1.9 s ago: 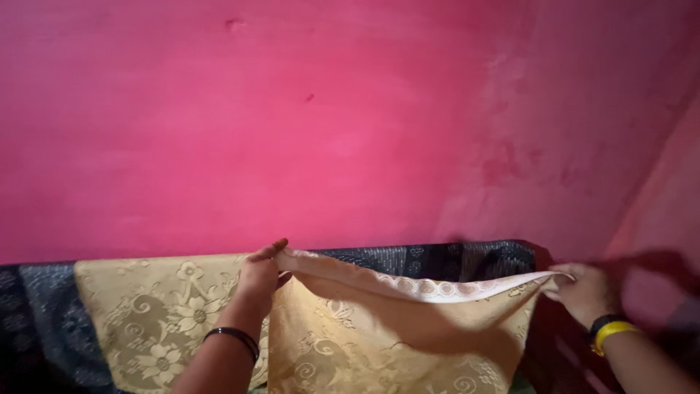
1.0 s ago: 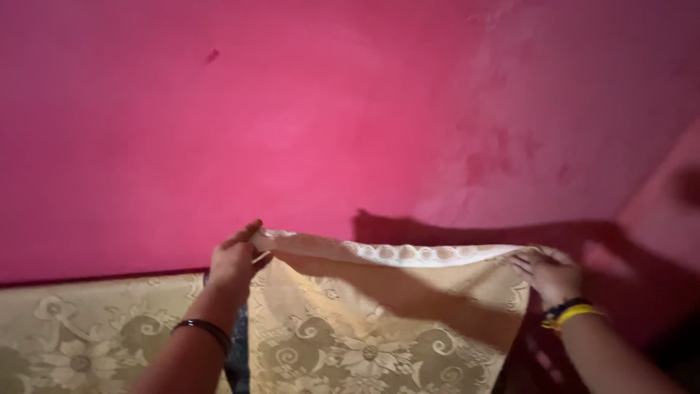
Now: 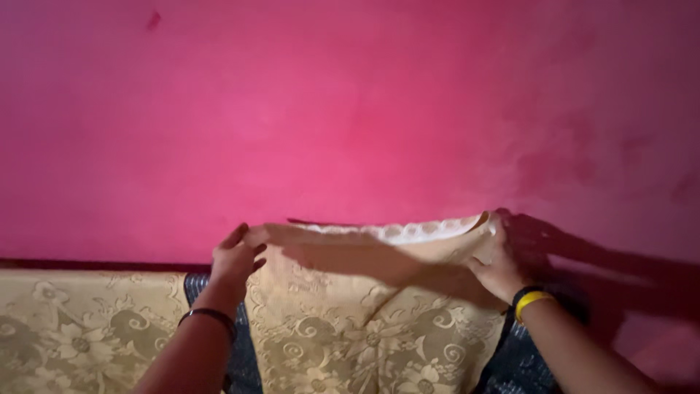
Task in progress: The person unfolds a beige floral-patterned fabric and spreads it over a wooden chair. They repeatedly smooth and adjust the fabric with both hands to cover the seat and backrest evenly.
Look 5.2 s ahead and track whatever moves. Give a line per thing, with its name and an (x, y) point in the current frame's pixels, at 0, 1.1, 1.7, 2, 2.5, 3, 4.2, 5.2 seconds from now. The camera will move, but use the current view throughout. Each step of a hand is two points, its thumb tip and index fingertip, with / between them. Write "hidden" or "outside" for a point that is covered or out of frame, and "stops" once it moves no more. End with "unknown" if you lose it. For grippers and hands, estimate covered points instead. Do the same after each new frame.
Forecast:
beige floral lace backrest cover: (374, 317) (323, 258) (356, 290) (336, 269) (331, 270) (331, 288) hidden hidden
beige floral lace seat cover: hidden (293, 351) (293, 351) (293, 351) (293, 351) (293, 351) outside outside
left hand: (253, 244)/(246, 225) (304, 256)/(298, 269) (307, 254)/(296, 271) (305, 263)/(302, 263) (308, 258)/(300, 272) (306, 254)/(300, 260) outside outside
right hand: (465, 256)/(496, 211) (380, 255)/(395, 266) (497, 249)/(511, 266) (397, 254)/(408, 265) (374, 262)/(390, 266) (378, 260)/(392, 274) outside outside

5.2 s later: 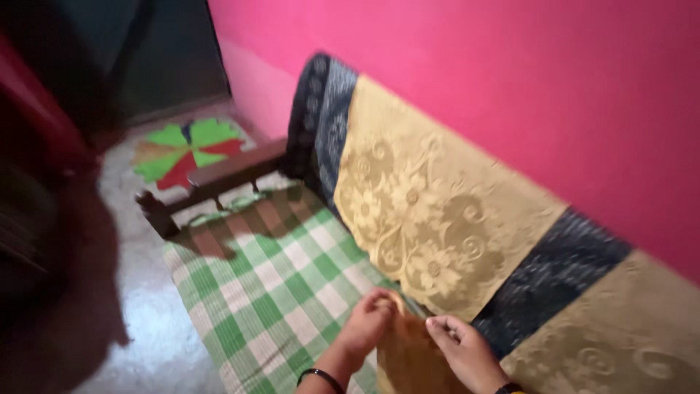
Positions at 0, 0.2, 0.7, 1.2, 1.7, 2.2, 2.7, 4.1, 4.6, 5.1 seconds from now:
beige floral lace seat cover: (413, 356) outside outside outside hidden hidden hidden hidden hidden hidden
left hand: (392, 307)/(399, 300) (456, 361)/(457, 365) (481, 381)/(472, 377) (496, 389)/outside (632, 311)/(663, 260) (386, 358)/(354, 333) unknown
right hand: (434, 322)/(428, 327) (466, 321)/(453, 334) (602, 314)/(563, 313) (644, 310)/(600, 316) (656, 312)/(607, 242) outside/(685, 261) unknown

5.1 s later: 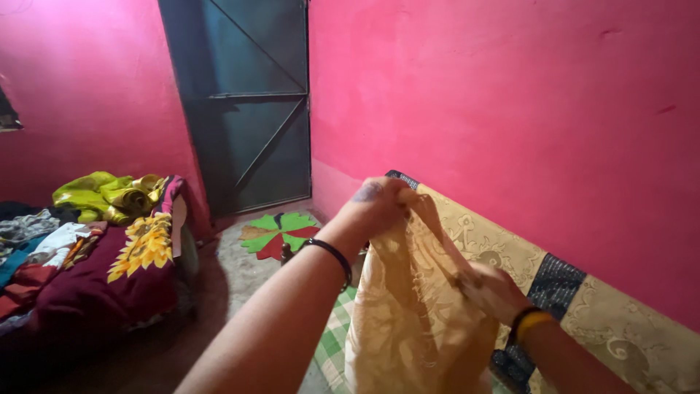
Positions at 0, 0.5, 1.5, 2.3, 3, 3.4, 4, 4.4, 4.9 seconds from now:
beige floral lace seat cover: (416, 312) (441, 283) (421, 341) (355, 304) (364, 332) (344, 308) (346, 318) stops
left hand: (402, 206)/(408, 199) (346, 190)/(342, 188) (323, 296)/(318, 290) (283, 296)/(283, 302) (281, 289)/(264, 288) (328, 310)/(309, 288) (325, 302)/(306, 279) stops
right hand: (455, 272)/(459, 288) (597, 215)/(591, 217) (551, 277)/(543, 275) (414, 252)/(418, 253) (405, 268)/(414, 259) (362, 303)/(367, 280) (414, 304)/(419, 294) (417, 291)/(419, 284) (364, 299)/(370, 281)

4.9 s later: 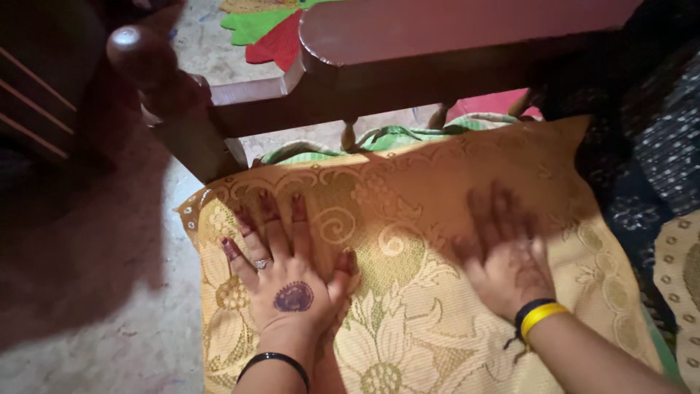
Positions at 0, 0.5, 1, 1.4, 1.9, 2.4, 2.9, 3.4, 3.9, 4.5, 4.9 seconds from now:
beige floral lace seat cover: (410, 295) (415, 287) (409, 303) (421, 317) (427, 315) (425, 286) (421, 266) (418, 235) (390, 244) (393, 265) (404, 256)
left hand: (348, 259)/(294, 192) (352, 251)/(295, 181) (323, 212)/(203, 208) (370, 209)/(279, 178) (405, 235)/(335, 184) (403, 230)/(334, 173) (404, 219)/(338, 163) (404, 212)/(344, 161) (309, 209)/(301, 155) (258, 168)/(262, 134) (361, 233)/(325, 177)
right hand: (456, 243)/(479, 191) (468, 228)/(501, 177) (464, 230)/(498, 178) (467, 232)/(499, 180) (469, 233)/(504, 182) (544, 232)/(563, 210) (549, 128)/(559, 117) (464, 157)/(479, 127) (453, 159)/(465, 119) (450, 159)/(462, 120) (451, 156)/(460, 135)

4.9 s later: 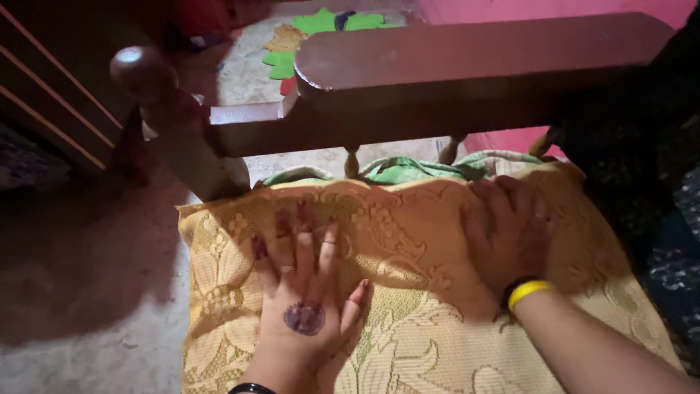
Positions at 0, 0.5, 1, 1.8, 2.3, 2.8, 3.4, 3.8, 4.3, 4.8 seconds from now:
beige floral lace seat cover: (410, 312) (405, 315) (421, 332) (427, 357) (422, 371) (444, 392) outside outside outside outside
left hand: (363, 282)/(329, 220) (354, 255)/(235, 202) (307, 227)/(211, 220) (309, 272)/(229, 231) (381, 343)/(324, 270) (393, 357)/(325, 281) (394, 348)/(326, 276) outside outside outside
right hand: (469, 204)/(480, 182) (478, 156)/(482, 155) (582, 279)/(601, 241) (486, 331)/(504, 279) (569, 249)/(578, 206) outside/(604, 346) outside/(593, 341) outside/(633, 383) outside outside

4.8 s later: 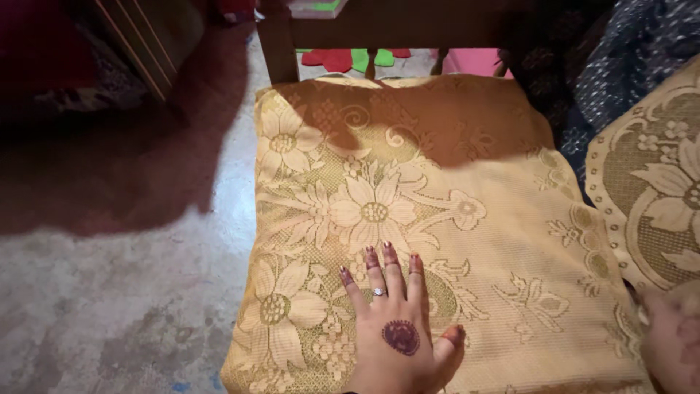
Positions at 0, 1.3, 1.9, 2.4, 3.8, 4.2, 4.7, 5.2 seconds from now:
beige floral lace seat cover: (427, 235) (418, 224) (422, 223) (409, 204) (403, 183) (408, 169) (409, 165) (408, 160)
left hand: (463, 321)/(406, 248) (406, 207)/(371, 152) (285, 193)/(246, 200) (397, 177)/(384, 138) (313, 112)/(254, 112) (424, 136)/(392, 101) stops
right hand: (642, 314)/(647, 284) (516, 247)/(552, 204) (522, 241)/(551, 200) (508, 233)/(536, 196) (447, 154)/(452, 122) (449, 156)/(456, 123) (447, 131)/(464, 111) (486, 138)/(509, 118)

